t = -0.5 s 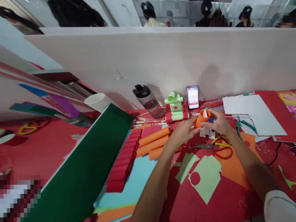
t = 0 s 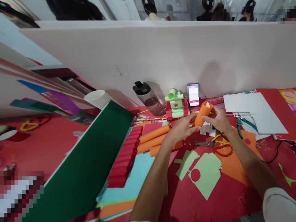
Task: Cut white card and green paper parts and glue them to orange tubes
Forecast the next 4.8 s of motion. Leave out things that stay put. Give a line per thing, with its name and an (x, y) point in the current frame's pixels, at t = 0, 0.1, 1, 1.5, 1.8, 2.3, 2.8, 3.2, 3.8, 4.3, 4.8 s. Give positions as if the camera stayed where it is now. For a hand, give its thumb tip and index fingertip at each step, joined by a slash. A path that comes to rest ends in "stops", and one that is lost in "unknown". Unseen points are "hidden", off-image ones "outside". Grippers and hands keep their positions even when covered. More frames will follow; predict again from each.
orange paper tube: (203, 115) (200, 114) (190, 133) (187, 136) (186, 139) stops
orange paper tube: (153, 144) (153, 144) (153, 144) (157, 142) (161, 139) (164, 138) (169, 134) (172, 137) (185, 132) (185, 131) (185, 126)
orange paper tube: (164, 149) (164, 149) (164, 149) (164, 149) (164, 149) (164, 149) (164, 149) (164, 149) (172, 152) stops
blue hot glue gun: (208, 117) (208, 117) (208, 117) (208, 117) (208, 117) (208, 116) (207, 114) (210, 109) (219, 107) (220, 110) (230, 113)
left hand: (201, 126)/(202, 117) (195, 125)/(196, 116) (182, 140)/(184, 133) (161, 138)/(161, 134) (164, 142)/(165, 134) (165, 137)/(164, 134) (175, 125)/(174, 124) (186, 128)/(185, 125) (183, 135)/(183, 130) (183, 132)/(184, 128) (185, 128)/(186, 123)
right hand: (200, 117)/(201, 109) (201, 117)/(203, 103) (204, 120)/(201, 116) (194, 141)/(188, 133) (193, 142)/(188, 137) (212, 124)/(215, 121) (212, 122)/(212, 117) (216, 118)/(216, 114) (221, 115)/(223, 112) (223, 118)/(225, 114) (234, 123)/(234, 121)

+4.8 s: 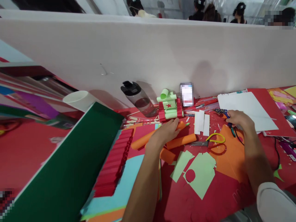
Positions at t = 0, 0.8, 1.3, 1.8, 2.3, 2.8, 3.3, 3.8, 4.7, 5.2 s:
orange paper tube: (179, 127) (180, 125) (180, 122) (185, 127) (187, 129) (178, 133) stops
blue hot glue gun: (223, 112) (222, 116) (224, 117) (224, 117) (224, 117) (226, 123) (222, 116) (224, 114) (213, 95) (211, 98)
white card strip: (197, 123) (197, 123) (198, 122) (200, 117) (199, 112) (186, 117) (186, 117) (188, 120) (185, 121) (183, 120)
left hand: (179, 129)/(180, 124) (180, 128)/(180, 124) (182, 126)/(182, 118) (185, 132)/(188, 122) (191, 128)/(191, 122) (188, 116)/(186, 112) (186, 114)/(183, 114) (189, 117)/(184, 114) (187, 116)/(183, 114) (186, 113)/(182, 114)
right hand: (227, 122)/(227, 120) (223, 122)/(225, 121) (199, 123)/(203, 117) (201, 119)/(203, 116) (200, 116)/(204, 111) (210, 118)/(216, 120) (219, 123)/(226, 123) (224, 121)/(233, 124) (215, 101)/(212, 100) (210, 109)/(211, 110)

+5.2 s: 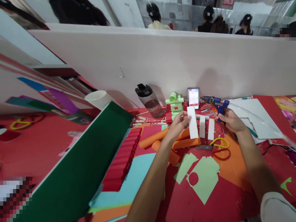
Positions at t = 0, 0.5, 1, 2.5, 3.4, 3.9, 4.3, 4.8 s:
blue hot glue gun: (217, 103) (218, 107) (218, 107) (218, 109) (217, 110) stops
right hand: (217, 114)/(217, 115) (215, 108)/(215, 115) (215, 108)/(217, 117) (215, 110)/(217, 118) (214, 111)/(221, 119) (214, 112)/(219, 118) (213, 114)/(217, 120) (212, 114)/(218, 120)

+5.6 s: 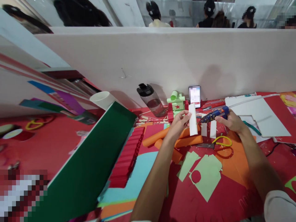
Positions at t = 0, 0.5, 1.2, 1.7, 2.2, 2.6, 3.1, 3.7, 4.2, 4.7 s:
blue hot glue gun: (216, 115) (215, 116) (215, 114) (215, 115) (216, 115) (217, 114) (219, 110) (221, 108) stops
right hand: (213, 117)/(219, 121) (213, 118)/(218, 121) (213, 117)/(216, 120) (213, 119)/(216, 121) (213, 118)/(216, 121) (214, 116)/(219, 122) (216, 112)/(218, 118) (217, 111)/(220, 116) stops

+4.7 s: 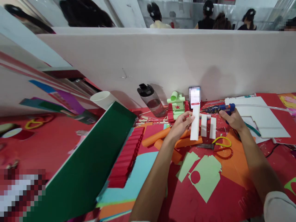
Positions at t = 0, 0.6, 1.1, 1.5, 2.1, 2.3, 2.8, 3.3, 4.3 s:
blue hot glue gun: (222, 109) (227, 115) (225, 105) (228, 103) (214, 111) (222, 103) (220, 106) stops
white card strip: (195, 123) (195, 119) (200, 112) (204, 117) (198, 129) (195, 125) (191, 120) (193, 122) (193, 122)
left hand: (197, 116)/(193, 117) (194, 113)/(190, 114) (197, 115)/(193, 110) (196, 120)/(191, 110) (203, 131)/(199, 122) (199, 125)/(193, 117) (194, 119)/(187, 111) (196, 120)/(190, 113) (195, 120)/(190, 113)
right hand: (218, 110)/(220, 116) (230, 120)/(223, 123) (211, 113)/(214, 113) (214, 110)/(216, 110) (206, 117)/(209, 114) (215, 108)/(212, 112) (218, 109)/(215, 115) (216, 109)/(219, 118) (216, 109)/(220, 119)

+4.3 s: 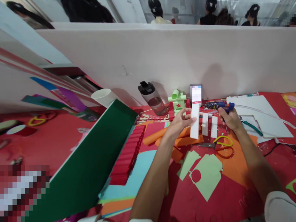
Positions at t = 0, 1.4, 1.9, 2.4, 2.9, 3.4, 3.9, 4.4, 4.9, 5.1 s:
blue hot glue gun: (221, 106) (217, 113) (217, 112) (218, 112) (217, 114) (216, 116) (216, 120) (216, 121) (217, 117) (216, 120)
white card strip: (195, 121) (193, 119) (193, 119) (193, 119) (192, 118) stops
left hand: (197, 119)/(192, 112) (195, 117)/(189, 110) (195, 116)/(189, 110) (195, 116)/(189, 111) (193, 115)/(188, 110) stops
right hand: (217, 107)/(221, 118) (215, 116)/(220, 122) (214, 114)/(218, 116) (215, 114)/(217, 117) (214, 117)/(216, 120) (214, 119)/(215, 121) (214, 125)/(212, 123) (214, 126)/(214, 125) (214, 122)/(214, 121) (214, 124)/(214, 124)

